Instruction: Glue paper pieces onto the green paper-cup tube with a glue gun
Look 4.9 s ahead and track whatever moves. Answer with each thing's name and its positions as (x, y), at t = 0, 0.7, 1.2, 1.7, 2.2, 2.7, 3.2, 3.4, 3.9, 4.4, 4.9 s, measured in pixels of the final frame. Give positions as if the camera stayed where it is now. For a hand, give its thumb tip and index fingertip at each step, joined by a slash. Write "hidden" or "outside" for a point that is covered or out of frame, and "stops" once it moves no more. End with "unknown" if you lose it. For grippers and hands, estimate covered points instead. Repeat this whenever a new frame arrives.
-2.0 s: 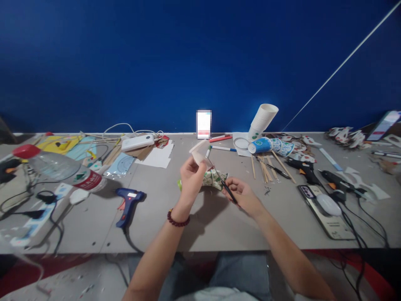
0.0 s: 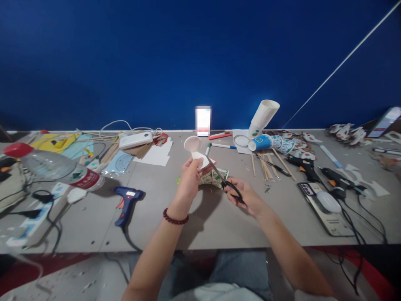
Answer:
black-handled scissors: (225, 182) (238, 166) (234, 165) (235, 169) stops
white cut paper-cup scrap: (198, 155) (201, 153) (200, 152) (192, 149) (190, 148) (196, 151) (203, 154) (196, 150) (198, 152) (208, 165) (237, 152)
green paper-cup tube: (206, 176) (206, 176) (206, 176) (201, 177) (190, 153) stops
left hand: (204, 159)/(203, 159) (208, 157)/(209, 157) (207, 156)/(207, 158) (200, 153)/(198, 158) (198, 153)/(197, 157) (203, 155)/(203, 157) (209, 158)/(208, 161) (204, 155)/(204, 159) (207, 157)/(202, 167) (221, 167)/(216, 170) (223, 172)/(222, 169)
right hand: (223, 188)/(227, 190) (241, 170)/(245, 172) (236, 168)/(237, 167) (212, 187)/(210, 171) (204, 161)/(203, 151) (212, 163)/(210, 158) (219, 162)/(216, 163) (219, 167)/(218, 168) (215, 179)/(214, 179) (218, 174)/(217, 165) (235, 156)/(239, 152)

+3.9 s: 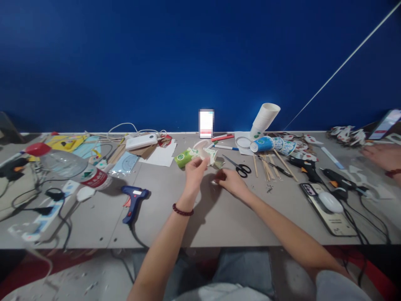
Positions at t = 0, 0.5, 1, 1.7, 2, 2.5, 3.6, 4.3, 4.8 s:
white cut paper-cup scrap: (203, 152) (212, 165) (240, 152) hidden hidden hidden (238, 154) stops
white marker with green ends: (212, 147) (212, 147) (212, 147) (212, 147) (212, 147) hidden (297, 265) (232, 177) (227, 172)
left hand: (211, 157)/(206, 167) (224, 167)/(219, 170) (226, 172)/(225, 169) (229, 180)/(232, 174) (231, 182)/(229, 182) (242, 195)/(236, 195) (252, 266)/(236, 260) (212, 198)/(211, 195) (211, 196)/(211, 194)
right hand: (218, 179)/(217, 179) (222, 174)/(221, 165) (238, 156)/(241, 153) (224, 139)/(220, 139) (216, 143)/(211, 142) unknown

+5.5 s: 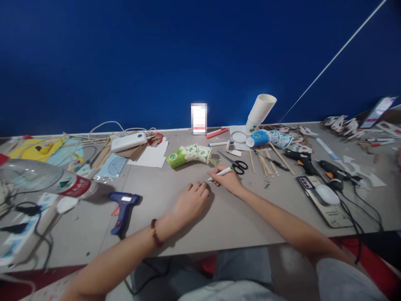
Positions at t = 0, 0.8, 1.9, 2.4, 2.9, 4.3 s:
right hand: (207, 173)/(215, 178) (214, 169)/(219, 176) (209, 173)/(216, 179) (210, 173)/(216, 179) (211, 172)/(217, 180) (215, 169)/(217, 174)

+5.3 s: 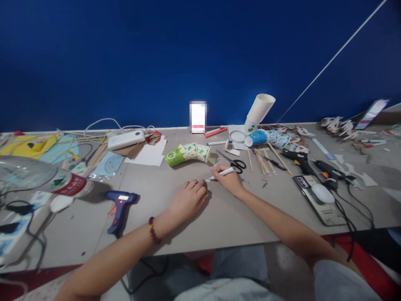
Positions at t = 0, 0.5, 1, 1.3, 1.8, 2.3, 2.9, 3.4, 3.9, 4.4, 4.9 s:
white marker with green ends: (222, 173) (223, 173) (224, 173) (227, 171) (234, 171) (236, 200) (249, 239) (244, 178) (236, 179) stops
green marker cap: hidden hidden hidden hidden (200, 187) (203, 199) (219, 240) (231, 222) (241, 205) (251, 190) (251, 190)
blue glue gun: (120, 205) (120, 205) (120, 205) (120, 205) (120, 205) (120, 205) (120, 205) (120, 205) (121, 204) (136, 197) (213, 190)
left hand: (206, 195)/(205, 194) (206, 195)/(205, 193) (206, 195)/(206, 194) (206, 194)/(205, 193) (203, 190)/(203, 191) (206, 206)/(207, 203) (220, 246)/(223, 246) (149, 215)/(145, 209) (121, 216)/(112, 215) (135, 216)/(130, 212) (207, 217)/(213, 209)
right hand: (212, 170)/(219, 178) (213, 170)/(219, 179) (213, 169)/(220, 178) (216, 165)/(221, 175) (225, 164)/(222, 175) (223, 189)/(224, 194) (235, 238)/(236, 235) (234, 179)/(235, 180) (236, 180)/(230, 175) (215, 197)/(210, 190) (204, 205)/(195, 202)

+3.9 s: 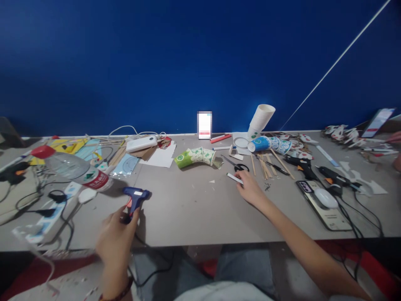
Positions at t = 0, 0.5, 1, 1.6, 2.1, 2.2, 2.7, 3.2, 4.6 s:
green paper-cup tube: (195, 156) (195, 156) (195, 156) (196, 155) (183, 144) (179, 147) (171, 172) (187, 181) (187, 165)
green marker cap: (243, 203) (252, 189) (252, 189) hidden hidden hidden hidden hidden hidden
blue glue gun: (135, 199) (150, 191) (217, 187) (245, 164) (242, 167) (242, 167) (240, 171) (240, 172) (230, 163)
left hand: (135, 209)/(127, 209) (149, 208)/(145, 204) (211, 210)/(216, 202) (188, 164)/(178, 149) (171, 152)/(168, 146) (166, 150)/(167, 145) (169, 153)/(182, 148) (183, 160)/(200, 164) (179, 163)/(191, 159)
right hand: (240, 183)/(234, 178) (219, 197)/(215, 190) (209, 199)/(201, 198) (235, 178)/(230, 168) (237, 172)/(233, 172) (239, 171)/(234, 172) (236, 177)/(230, 178) (236, 178)/(230, 179) (219, 173)/(220, 175)

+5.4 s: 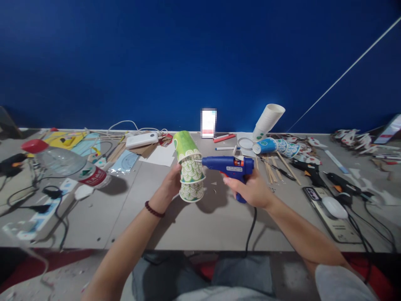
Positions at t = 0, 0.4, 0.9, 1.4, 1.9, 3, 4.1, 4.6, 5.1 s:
right hand: (222, 178)/(223, 181) (223, 178)/(223, 181) (222, 178)/(224, 183) (223, 180)/(226, 185) (223, 180)/(226, 186) (223, 182)/(225, 187) (223, 180)/(223, 182) (224, 181)/(226, 186) (224, 183)/(228, 189)

